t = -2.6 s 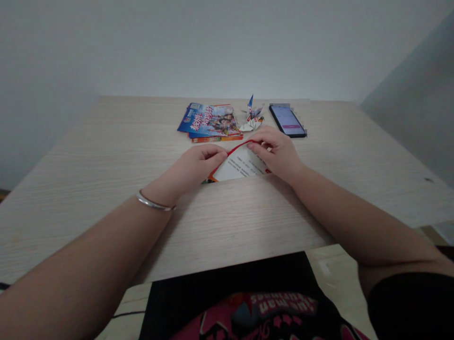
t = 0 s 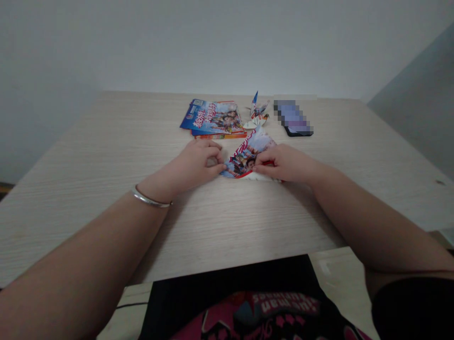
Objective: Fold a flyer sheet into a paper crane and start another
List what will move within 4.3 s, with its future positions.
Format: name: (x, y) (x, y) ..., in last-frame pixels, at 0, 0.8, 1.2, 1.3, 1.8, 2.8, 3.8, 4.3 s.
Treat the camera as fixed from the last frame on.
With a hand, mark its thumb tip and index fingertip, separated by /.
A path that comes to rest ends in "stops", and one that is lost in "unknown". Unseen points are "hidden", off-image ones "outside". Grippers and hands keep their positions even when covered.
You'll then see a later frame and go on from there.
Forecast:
left hand: (225, 165)/(219, 167) (229, 173)/(221, 175) (230, 171)/(233, 175) (229, 173)/(233, 175) (226, 168)/(230, 168) (232, 183)/(244, 174) (234, 186)/(242, 175) (234, 185)/(240, 177)
right hand: (252, 170)/(264, 177) (249, 167)/(252, 166) (252, 170)/(256, 172) (253, 167)/(258, 170) (254, 165)/(259, 168) (259, 164)/(262, 167) (250, 165)/(257, 164) (251, 165)/(256, 165)

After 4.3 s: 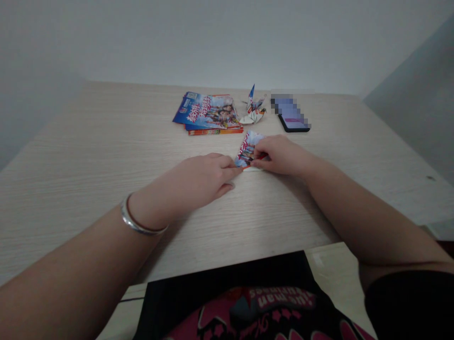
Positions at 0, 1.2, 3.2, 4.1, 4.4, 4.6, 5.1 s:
left hand: (234, 184)/(240, 175) (229, 171)/(228, 174) unknown
right hand: (251, 163)/(256, 163) (253, 163)/(258, 163) (253, 162)/(258, 163) (256, 148)/(257, 142) (264, 145)/(260, 140) (266, 147)/(262, 141) (265, 149)/(266, 142)

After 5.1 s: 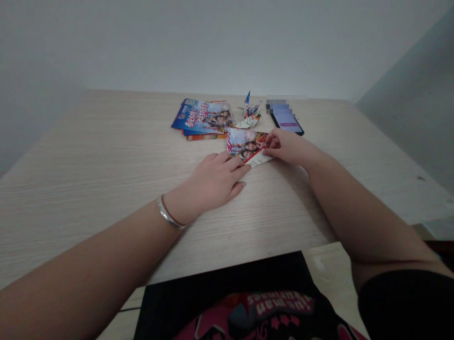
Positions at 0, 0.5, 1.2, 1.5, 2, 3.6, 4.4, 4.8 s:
colorful printed flyer sheet: (248, 146) (248, 146) (248, 147) (249, 147) (251, 148) (247, 173) (241, 171) (240, 168)
left hand: (244, 183)/(247, 170) (245, 184)/(251, 167) (245, 182)/(252, 166) (246, 183)/(252, 168) (245, 184)/(252, 168) (234, 170)/(237, 161) unknown
right hand: (263, 153)/(264, 146) (263, 153)/(264, 152) (255, 164)/(266, 157) (267, 160)/(278, 158) (280, 156)/(288, 157) (267, 168)/(266, 166) (255, 166)/(250, 161) (249, 159)/(244, 157)

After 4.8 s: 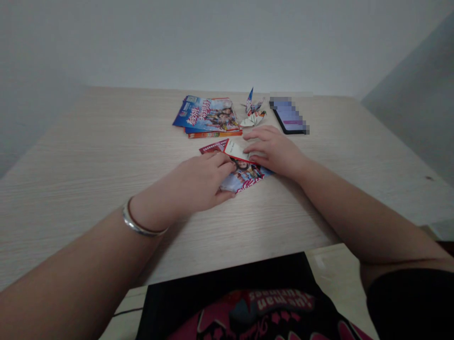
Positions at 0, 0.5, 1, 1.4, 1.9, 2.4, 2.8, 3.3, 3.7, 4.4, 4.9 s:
colorful printed flyer sheet: (240, 167) (240, 165) (237, 160) (233, 158) (227, 157) (226, 158) (225, 159) (226, 158) (226, 159) (228, 156) (224, 152)
left hand: (232, 193)/(231, 173) (230, 188)/(230, 175) (230, 167)/(227, 172) (219, 160)/(217, 166) (214, 155)/(212, 160) (213, 155)/(211, 157) (211, 157)/(208, 161) (213, 157)/(210, 159) (212, 155)/(209, 157) (223, 166)/(221, 161) (218, 168)/(220, 170)
right hand: (249, 157)/(244, 156) (262, 162)/(253, 158) (252, 169)/(248, 170) (248, 167)/(247, 167) (247, 164)/(238, 162) (248, 166)/(238, 163) (254, 168)/(253, 167) (267, 163)/(270, 167) (249, 165)/(241, 164) (246, 165)/(235, 164) (243, 167)/(235, 166)

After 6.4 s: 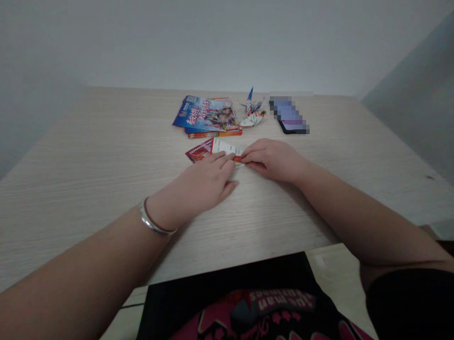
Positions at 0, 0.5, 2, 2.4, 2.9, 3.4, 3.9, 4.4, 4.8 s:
right hand: (247, 163)/(239, 166) (257, 158)/(251, 160) (266, 157)/(255, 160) (274, 153)/(267, 156) (270, 156)/(262, 159) (271, 153)/(262, 156) (267, 157)/(256, 157) (270, 157)/(262, 161) (268, 157)/(262, 158)

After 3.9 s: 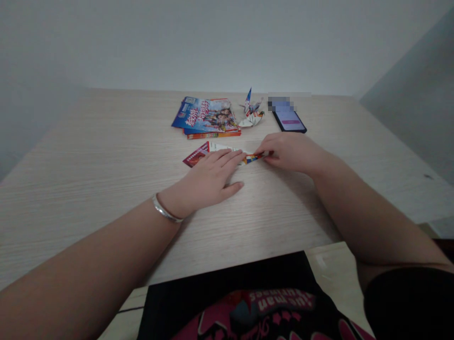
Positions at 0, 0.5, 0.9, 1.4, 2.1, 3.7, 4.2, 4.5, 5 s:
left hand: (242, 184)/(243, 157) (242, 184)/(243, 160) (242, 184)/(243, 161) (244, 184)/(245, 162) (244, 183)/(246, 161) (246, 183)/(248, 161) (248, 184)/(250, 161) (248, 183)/(250, 161) (248, 182)/(253, 161)
right hand: (266, 156)/(255, 156) (269, 156)/(261, 160) (267, 156)/(261, 158) (266, 159)/(258, 160) (268, 159)/(259, 161) (270, 158)/(266, 161) (272, 154)/(267, 157) (269, 158)/(265, 162) (270, 155)/(261, 157)

